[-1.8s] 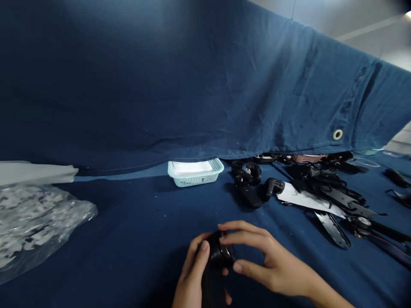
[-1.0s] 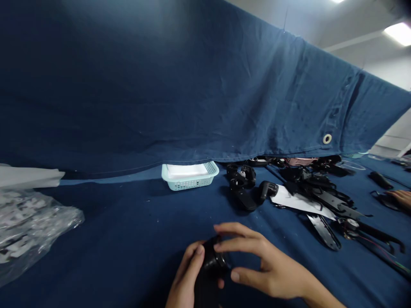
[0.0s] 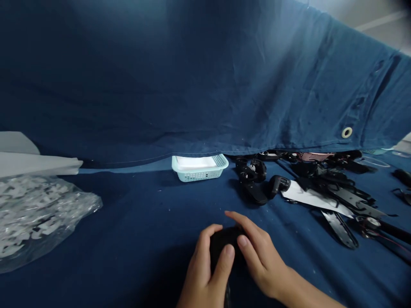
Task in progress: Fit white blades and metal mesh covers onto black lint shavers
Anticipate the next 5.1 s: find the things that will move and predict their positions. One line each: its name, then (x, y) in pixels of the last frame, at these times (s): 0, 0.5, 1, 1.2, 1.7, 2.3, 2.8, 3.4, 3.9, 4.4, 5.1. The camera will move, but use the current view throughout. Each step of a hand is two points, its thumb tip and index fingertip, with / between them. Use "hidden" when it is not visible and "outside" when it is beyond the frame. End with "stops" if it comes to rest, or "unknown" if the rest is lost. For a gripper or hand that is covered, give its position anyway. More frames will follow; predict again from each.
black lint shaver with metal mesh cover: (224, 252) (221, 244) (218, 237) (218, 235) (226, 271) (226, 276) (222, 238) (214, 223) (216, 227) (231, 230) (228, 215)
left hand: (227, 239)/(221, 230) (227, 234)/(220, 223) (229, 234)/(218, 217) (222, 224)/(221, 221) (221, 236)/(240, 243) (212, 237)/(232, 239) (210, 225)/(232, 265) (216, 246)/(208, 216) (222, 246)/(206, 210) (252, 261)/(220, 206) (232, 243)/(215, 208)
right hand: (238, 238)/(225, 216) (235, 234)/(222, 221) (237, 216)/(224, 215) (240, 222)/(230, 206) outside/(219, 224) (226, 303)/(218, 241) (234, 237)/(234, 199) (233, 233)/(233, 198) (243, 218)/(231, 197) (238, 207)/(224, 215) (251, 196)/(229, 201)

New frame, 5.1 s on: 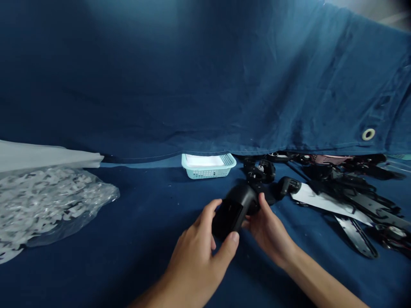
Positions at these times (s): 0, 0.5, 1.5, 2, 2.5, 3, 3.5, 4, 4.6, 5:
black lint shaver with metal mesh cover: (234, 210) (230, 225) (234, 261) (251, 253) (248, 245) (248, 261) (225, 233) (227, 208) (229, 214) (225, 233)
left hand: (237, 234)/(222, 202) (228, 228)/(235, 234) (218, 231)/(255, 278) (237, 229)/(272, 265) unknown
right hand: (258, 193)/(236, 197) (250, 207)/(242, 196) (246, 268)/(235, 222) (254, 237)/(248, 205) (253, 216)/(247, 206) (254, 252)/(239, 215) (233, 227)/(232, 192) (234, 222)/(239, 188) (235, 230)/(237, 200) (237, 231)/(240, 198)

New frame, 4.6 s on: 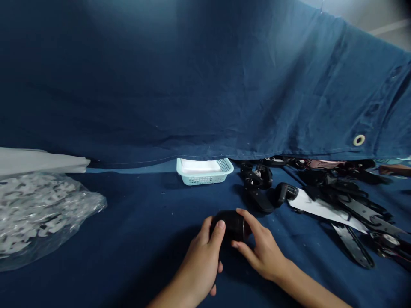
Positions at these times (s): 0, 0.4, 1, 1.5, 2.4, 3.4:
black lint shaver with metal mesh cover: (228, 228) (225, 249) (239, 266) (237, 267) (229, 253) (184, 284)
left hand: (226, 221)/(222, 217) (222, 221)/(234, 238) (230, 238)/(246, 254) (222, 237)/(248, 291) (216, 230)/(245, 255) outside/(183, 251)
right hand: (234, 244)/(237, 211) (237, 247)/(240, 210) (245, 284)/(235, 235) (238, 267)/(235, 223) (241, 249)/(242, 209) (213, 296)/(213, 242)

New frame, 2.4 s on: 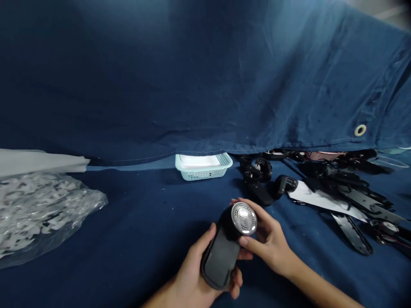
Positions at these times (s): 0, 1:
black lint shaver with metal mesh cover: (227, 244) (181, 273)
left hand: (214, 222)/(243, 245) outside/(180, 242)
right hand: (238, 239)/(239, 201) (210, 283)/(209, 231)

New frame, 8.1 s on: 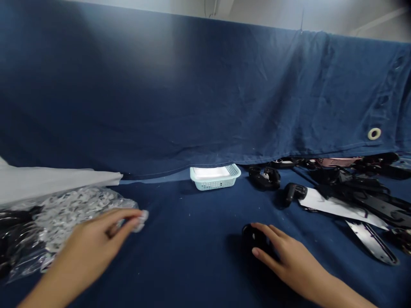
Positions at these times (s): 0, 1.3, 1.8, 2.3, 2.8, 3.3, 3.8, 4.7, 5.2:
black lint shaver body with open head: (260, 252) (254, 274) stops
white plastic blade rotor: (141, 220) (250, 239) (245, 245) (248, 253) (248, 255) (250, 255) (248, 254) (250, 257) (254, 257)
left hand: (134, 223)/(136, 216) (243, 244)/(246, 234) (248, 253)/(246, 244) (249, 264)/(248, 253) (242, 255)/(248, 258) (245, 254)/(251, 260) (248, 257)/(249, 259) (246, 257)/(247, 259) (254, 262)/(253, 262)
right hand: (256, 249)/(250, 226) (257, 247)/(255, 245) (258, 262)/(251, 250) (262, 260)/(256, 260) (265, 260)/(257, 263) (264, 261)/(259, 265) (262, 260)/(259, 266) (265, 263)/(260, 267) (268, 261)/(262, 260)

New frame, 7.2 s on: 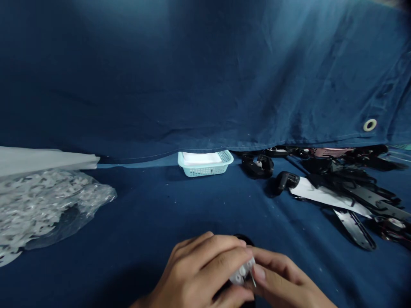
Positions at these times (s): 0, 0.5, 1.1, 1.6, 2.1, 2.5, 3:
white plastic blade rotor: (243, 270) (240, 267) (239, 263) (217, 232) (213, 226) (200, 214) (199, 209)
left hand: (248, 276)/(255, 256) (253, 278)/(250, 251) (254, 287)/(246, 246) (213, 217)/(227, 220) (222, 236)/(208, 223) (202, 215)/(194, 202) (197, 208)/(200, 206)
right hand: (253, 273)/(232, 267) (252, 264)/(239, 269) (259, 251)/(246, 231) (247, 288)/(238, 216) (234, 242)/(235, 201) (224, 232)/(223, 200) (221, 240)/(221, 205)

